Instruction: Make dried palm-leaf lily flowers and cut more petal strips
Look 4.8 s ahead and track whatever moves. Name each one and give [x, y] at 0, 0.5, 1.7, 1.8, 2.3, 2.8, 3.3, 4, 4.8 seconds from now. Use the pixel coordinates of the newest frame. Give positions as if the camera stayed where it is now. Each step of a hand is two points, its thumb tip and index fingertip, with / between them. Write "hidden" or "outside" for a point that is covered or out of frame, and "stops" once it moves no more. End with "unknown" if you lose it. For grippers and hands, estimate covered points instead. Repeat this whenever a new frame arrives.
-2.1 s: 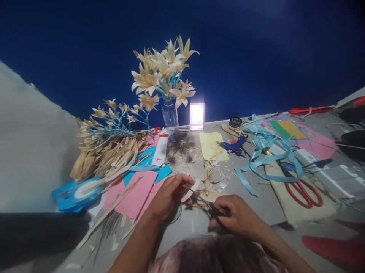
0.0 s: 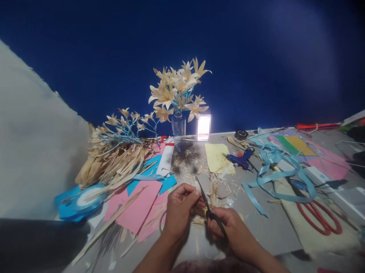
black-handled scissors: [209, 210] [210, 215] [221, 218] [222, 222] [226, 227] [227, 226] [226, 229] [222, 179] [205, 200]
pale palm-leaf petal strip: [198, 189] [195, 192] [194, 199] [194, 200] [199, 204] [199, 204] [197, 208] [205, 193] [197, 193]
left hand: [202, 190]/[197, 196] [199, 194]/[193, 197] [197, 197]/[194, 198] [197, 199]/[195, 200] [202, 206]/[194, 204] [198, 204]/[194, 203] [197, 204]/[191, 206] [203, 190]/[196, 190] [197, 188]/[193, 191]
right hand: [205, 220]/[213, 233] [206, 228]/[216, 238] [229, 233]/[224, 245] [236, 236]/[230, 250] [237, 248]/[236, 254] [232, 247]/[237, 251] [232, 253]/[241, 255] [207, 193]/[208, 183] [203, 211]/[205, 220]

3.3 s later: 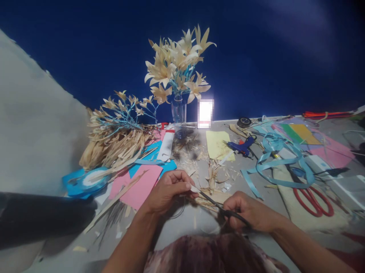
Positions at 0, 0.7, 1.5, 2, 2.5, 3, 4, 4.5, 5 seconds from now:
black-handled scissors: [221, 209] [220, 163] [203, 182] [200, 187] [202, 185] [201, 186] [214, 173] [203, 191] [202, 193]
pale palm-leaf petal strip: [194, 189] [203, 176] [195, 176] [192, 177] [194, 176] [193, 177] [198, 183] [192, 171] [191, 173]
left hand: [195, 186]/[189, 187] [201, 173]/[195, 173] [195, 172]/[191, 174] [191, 171]/[188, 175] [192, 172]/[189, 176] [194, 174]/[191, 177] [200, 180]/[196, 183] [194, 169]/[189, 174] [192, 171]/[188, 176]
right hand: [225, 228]/[234, 230] [205, 176]/[207, 167] [200, 192]/[202, 200] [194, 198]/[204, 206] [202, 197]/[205, 207] [200, 198]/[205, 207] [200, 188]/[203, 182] [198, 205]/[206, 209] [196, 208]/[206, 212]

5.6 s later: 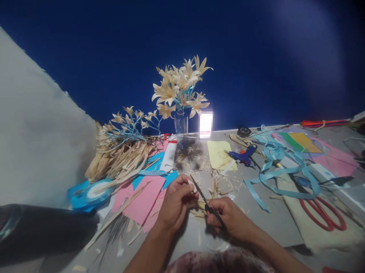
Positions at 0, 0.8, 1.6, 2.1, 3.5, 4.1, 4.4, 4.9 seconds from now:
black-handled scissors: [206, 204] [212, 187] [205, 196] [222, 179] [255, 180] [258, 184] [266, 186] [253, 193]
pale palm-leaf petal strip: [193, 187] [202, 193] [201, 189] [209, 197] [202, 149] hidden hidden hidden
left hand: [196, 185]/[190, 185] [202, 188]/[197, 189] [202, 185]/[196, 187] [211, 201]/[207, 200] [202, 149]/[200, 152] [190, 149]/[192, 152] [189, 168]/[188, 172] [188, 202]/[189, 206]
right hand: [202, 219]/[212, 225] [205, 195]/[208, 201] [200, 207]/[208, 217] [212, 194]/[213, 187] [239, 185]/[240, 187] [245, 187]/[246, 190] [252, 187]/[253, 190] [240, 193]/[242, 193]

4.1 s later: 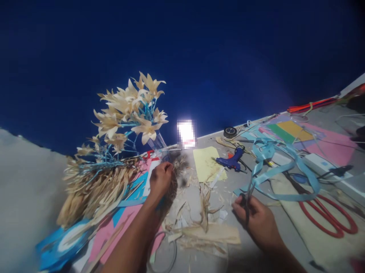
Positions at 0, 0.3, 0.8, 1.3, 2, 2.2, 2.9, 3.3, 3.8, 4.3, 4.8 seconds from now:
black-handled scissors: [249, 197] [257, 199] [244, 210] [234, 207] [210, 222] [211, 222] [214, 222] [213, 219] [215, 211] [217, 213] [193, 233]
short pale palm-leaf strip: hidden hidden hidden hidden [195, 245] [192, 250] [195, 247] [194, 241] [191, 228] [192, 218] [186, 219]
left hand: [173, 166]/[175, 170] [169, 193]/[170, 197] [172, 236]/[174, 240] [175, 235]/[176, 241] [196, 249]/[192, 250] [185, 264]/[187, 257] [185, 257]/[195, 242] [186, 252]/[193, 241] [196, 239]/[195, 224] [199, 229]/[199, 224] [184, 219]/[181, 218]
right hand: [234, 204]/[238, 205] [242, 203]/[245, 204] [230, 213]/[233, 211] [219, 218]/[224, 217] [190, 250]/[198, 234] [195, 245]/[201, 238] [199, 241]/[204, 233] [197, 236]/[203, 233] [195, 226]/[201, 222] [194, 225]/[202, 218] [186, 260]/[197, 257]

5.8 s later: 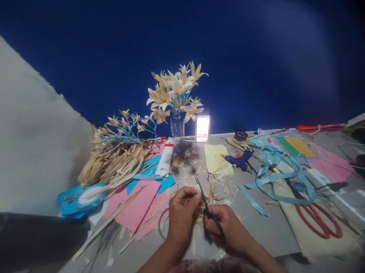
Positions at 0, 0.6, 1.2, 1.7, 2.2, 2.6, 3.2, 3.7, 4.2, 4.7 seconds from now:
black-handled scissors: [208, 210] [207, 212] [217, 222] [220, 227] [221, 228] [223, 228] [217, 212] [216, 187] [215, 190] [213, 194]
short pale palm-leaf strip: [198, 192] [196, 193] [192, 207] [193, 208] [193, 209] [193, 210] [192, 207] [201, 193] [200, 198] [196, 198]
left hand: [200, 195]/[195, 195] [199, 195]/[195, 198] [192, 207]/[189, 206] [193, 208]/[189, 206] [192, 208]/[189, 206] [192, 208]/[189, 209] [192, 201]/[189, 204] [203, 198]/[199, 200] [201, 198]/[194, 200] [199, 200]/[196, 203]
right hand: [200, 222]/[210, 230] [200, 227]/[211, 233] [229, 242]/[226, 249] [222, 251]/[226, 250] [224, 256]/[227, 251] [226, 256]/[233, 250] [215, 227]/[223, 234] [199, 197]/[204, 192] [200, 202]/[202, 196] [197, 206]/[201, 200]

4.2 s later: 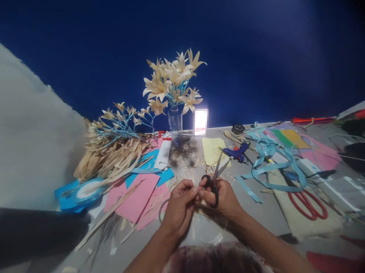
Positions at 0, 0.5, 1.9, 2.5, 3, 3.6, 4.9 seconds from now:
black-handled scissors: [213, 180] [212, 184] [200, 202] [212, 185] [218, 182] [235, 176] [236, 180]
short pale palm-leaf strip: [199, 189] [195, 189] [186, 180] [190, 186] [201, 191] [203, 183] [208, 189]
left hand: [200, 189]/[193, 190] [198, 190]/[195, 194] [187, 177]/[186, 184] [193, 180]/[188, 185] [202, 186]/[199, 192] [204, 181]/[200, 186] [207, 189]/[205, 188]
right hand: [199, 193]/[201, 187] [196, 196]/[200, 190] [192, 218]/[203, 221] [199, 199]/[202, 196] [202, 194]/[204, 187] [223, 187]/[221, 185] [223, 185]/[223, 184]

